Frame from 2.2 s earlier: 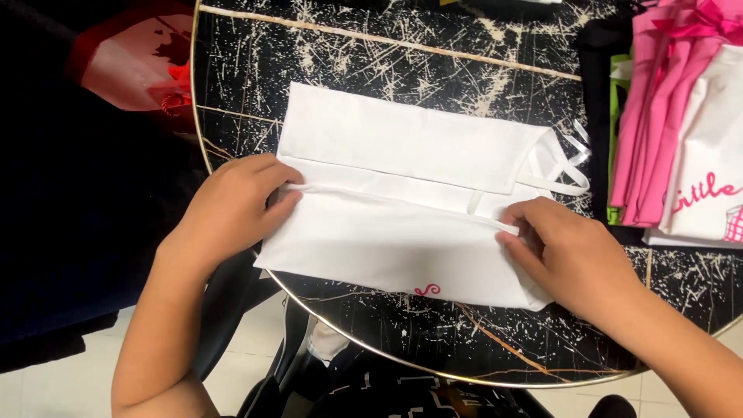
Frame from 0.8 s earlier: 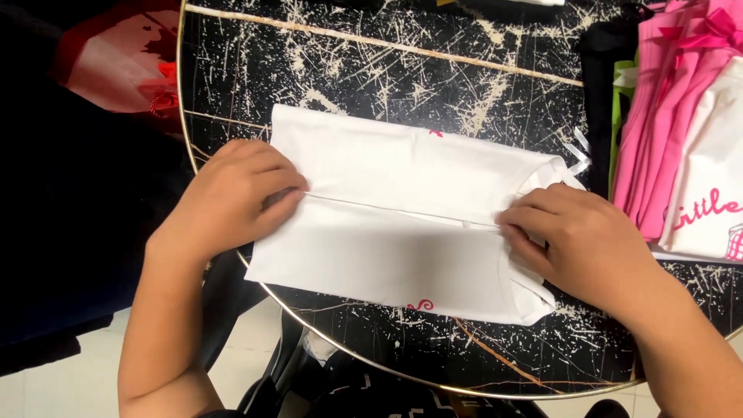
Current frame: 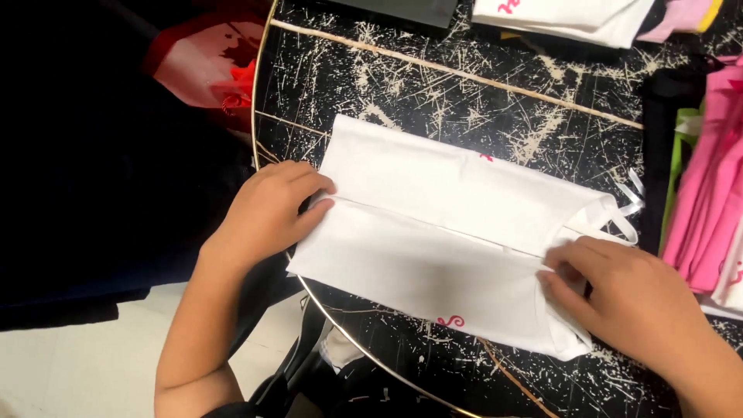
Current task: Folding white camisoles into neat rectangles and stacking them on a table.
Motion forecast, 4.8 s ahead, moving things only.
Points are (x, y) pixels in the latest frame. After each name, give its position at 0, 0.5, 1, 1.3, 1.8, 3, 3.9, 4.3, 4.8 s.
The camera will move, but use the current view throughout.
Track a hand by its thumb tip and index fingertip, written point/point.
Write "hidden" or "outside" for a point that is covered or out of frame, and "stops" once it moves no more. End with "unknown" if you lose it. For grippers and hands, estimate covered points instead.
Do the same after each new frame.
white camisole with pink print: (441, 232) (445, 229) (453, 224) (441, 221) (427, 227) (411, 230) (530, 253) (529, 256) (666, 350)
left hand: (328, 202)/(328, 191) (330, 206)/(340, 194) (443, 258)/(458, 203) (388, 242)/(388, 177) (386, 304)/(395, 214) (292, 251)/(283, 249) (577, 370)/(598, 377) (526, 334)/(540, 324) (524, 333)/(531, 338)
right hand: (547, 281)/(552, 279) (547, 271)/(553, 263) (480, 294)/(492, 220) (481, 295)/(500, 211) (435, 329)/(445, 253) (344, 133)/(333, 135) (608, 207)/(609, 219) (613, 198)/(597, 208) outside

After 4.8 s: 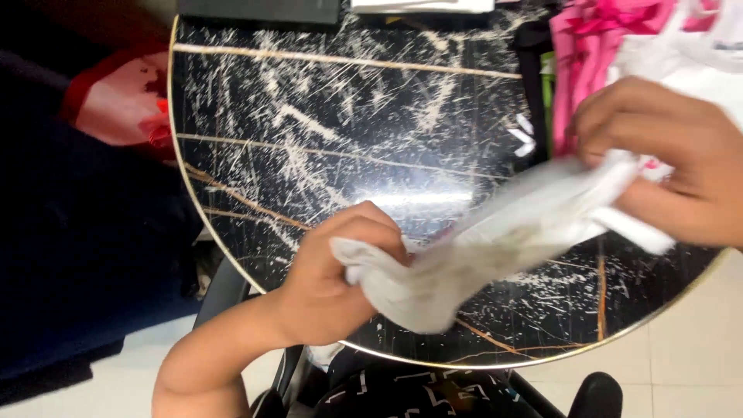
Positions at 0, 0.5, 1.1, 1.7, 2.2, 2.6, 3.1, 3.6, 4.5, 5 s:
white camisole with pink print: (499, 242) outside outside (642, 143) stops
white camisole with pink print: (420, 5) (420, 5) (420, 5) (420, 5) outside outside hidden (374, 276) (303, 193) (307, 196)
left hand: (406, 261)/(409, 263) (701, 80)/(692, 71) (677, 92)/(674, 15) outside outside unknown
right hand: (606, 177)/(584, 174) outside outside (585, 13)/outside outside (475, 34)/outside outside outside/(717, 146) (458, 259)/(422, 234) (459, 263)/(435, 244)

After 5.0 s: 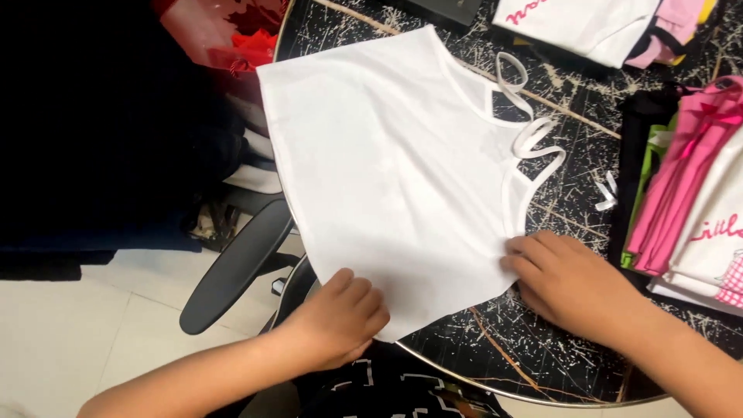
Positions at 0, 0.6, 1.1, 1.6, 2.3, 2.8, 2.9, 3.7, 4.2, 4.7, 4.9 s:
white camisole with pink print: (395, 180) (388, 179) (376, 137) (371, 136) (383, 137) (379, 144) (387, 148) (396, 173) (396, 171) (429, 179) (476, 202)
left hand: (368, 334)/(375, 309) (358, 335)/(350, 325) (308, 191)/(305, 188) (304, 201)/(303, 204) (314, 241)/(287, 253) (284, 134)/(279, 138) (272, 86)/(260, 44) (297, 177)/(310, 173) (319, 180)/(317, 170) (342, 182)/(348, 156) (393, 262)/(401, 247)
right hand: (523, 292)/(507, 267) (510, 267)/(497, 255) (464, 142)/(466, 136) (465, 149)/(474, 151) (493, 179)/(511, 191) (470, 91)/(493, 104) (442, 56)/(437, 36) (459, 153)/(457, 142) (438, 197)/(460, 139) (474, 251)/(444, 229) (550, 279)/(509, 248)

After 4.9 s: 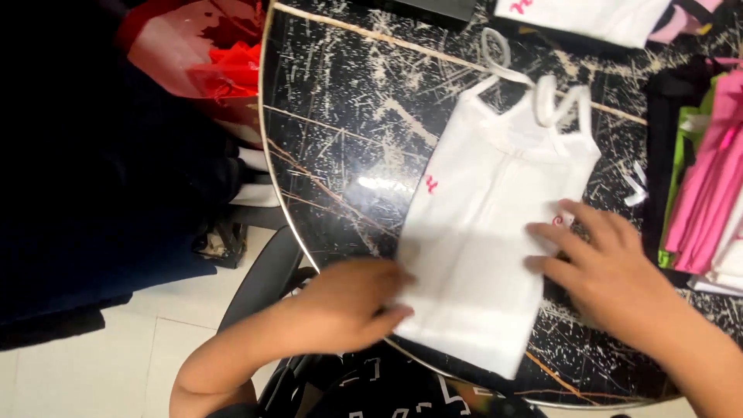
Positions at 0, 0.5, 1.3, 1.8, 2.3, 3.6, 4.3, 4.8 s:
white camisole with pink print: (488, 221) (498, 226) (492, 233) (500, 233) (501, 230) (498, 240) (494, 235) (499, 233)
left hand: (410, 310)/(415, 284) (416, 309)/(426, 282) (398, 355)/(387, 329) (472, 322)/(482, 259) (476, 327)/(488, 259) (505, 247)/(512, 178) (530, 147)/(521, 132) (500, 112)/(510, 80)
right hand: (575, 290)/(529, 264) (495, 320)/(486, 289) (451, 379)/(444, 356) (497, 371)/(512, 298) (523, 367)/(526, 359) (503, 274)/(529, 198) (533, 179)/(554, 134) (559, 154)/(581, 101)

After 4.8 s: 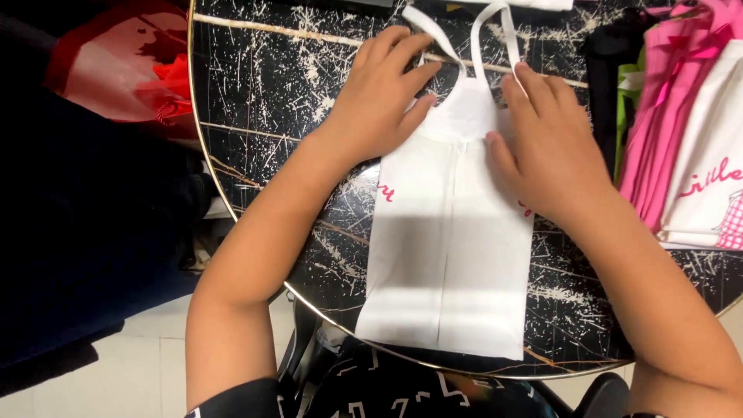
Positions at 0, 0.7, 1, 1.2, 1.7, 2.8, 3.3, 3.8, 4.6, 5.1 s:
white camisole with pink print: (450, 221) (451, 223) (453, 223) (455, 242) (468, 214) (484, 227) (425, 271) (447, 264) outside outside
left hand: (432, 98)/(436, 65) (413, 268)/(393, 257) (368, 381)/(381, 339) (378, 365)/(379, 358) (395, 220)/(402, 206) (371, 226)/(373, 222) (455, 366)/(459, 358) (375, 304)/(362, 284) outside/(723, 194) outside
right hand: (494, 134)/(508, 78) (523, 292)/(543, 292) (502, 391)/(498, 344) (499, 388)/(497, 369) (557, 236)/(541, 220) (507, 317)/(496, 298) (436, 204)/(404, 177) (506, 270)/(524, 219) outside outside

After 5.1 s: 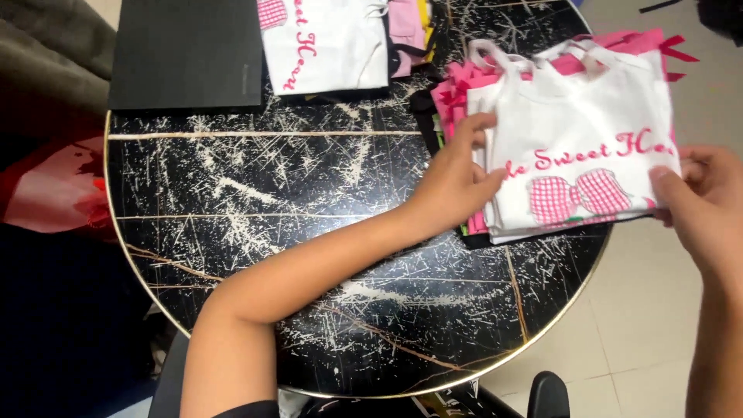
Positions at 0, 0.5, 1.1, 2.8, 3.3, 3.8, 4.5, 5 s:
white camisole with pink print: (580, 145) (531, 144) stops
white camisole with pink print: (325, 44) (301, 19) (227, 26) (172, 268) (338, 300) (536, 272) (243, 411) (27, 180)
left hand: (504, 173)/(492, 122) (334, 85)/(338, 31) (197, 1)/outside (96, 73)/(101, 74) (112, 198)/(154, 185) (402, 411)/(399, 301) outside/(23, 243) outside
right hand: (659, 171)/(671, 159) (496, 168)/(530, 125) (277, 193)/(296, 122) (557, 202)/(545, 147) unknown

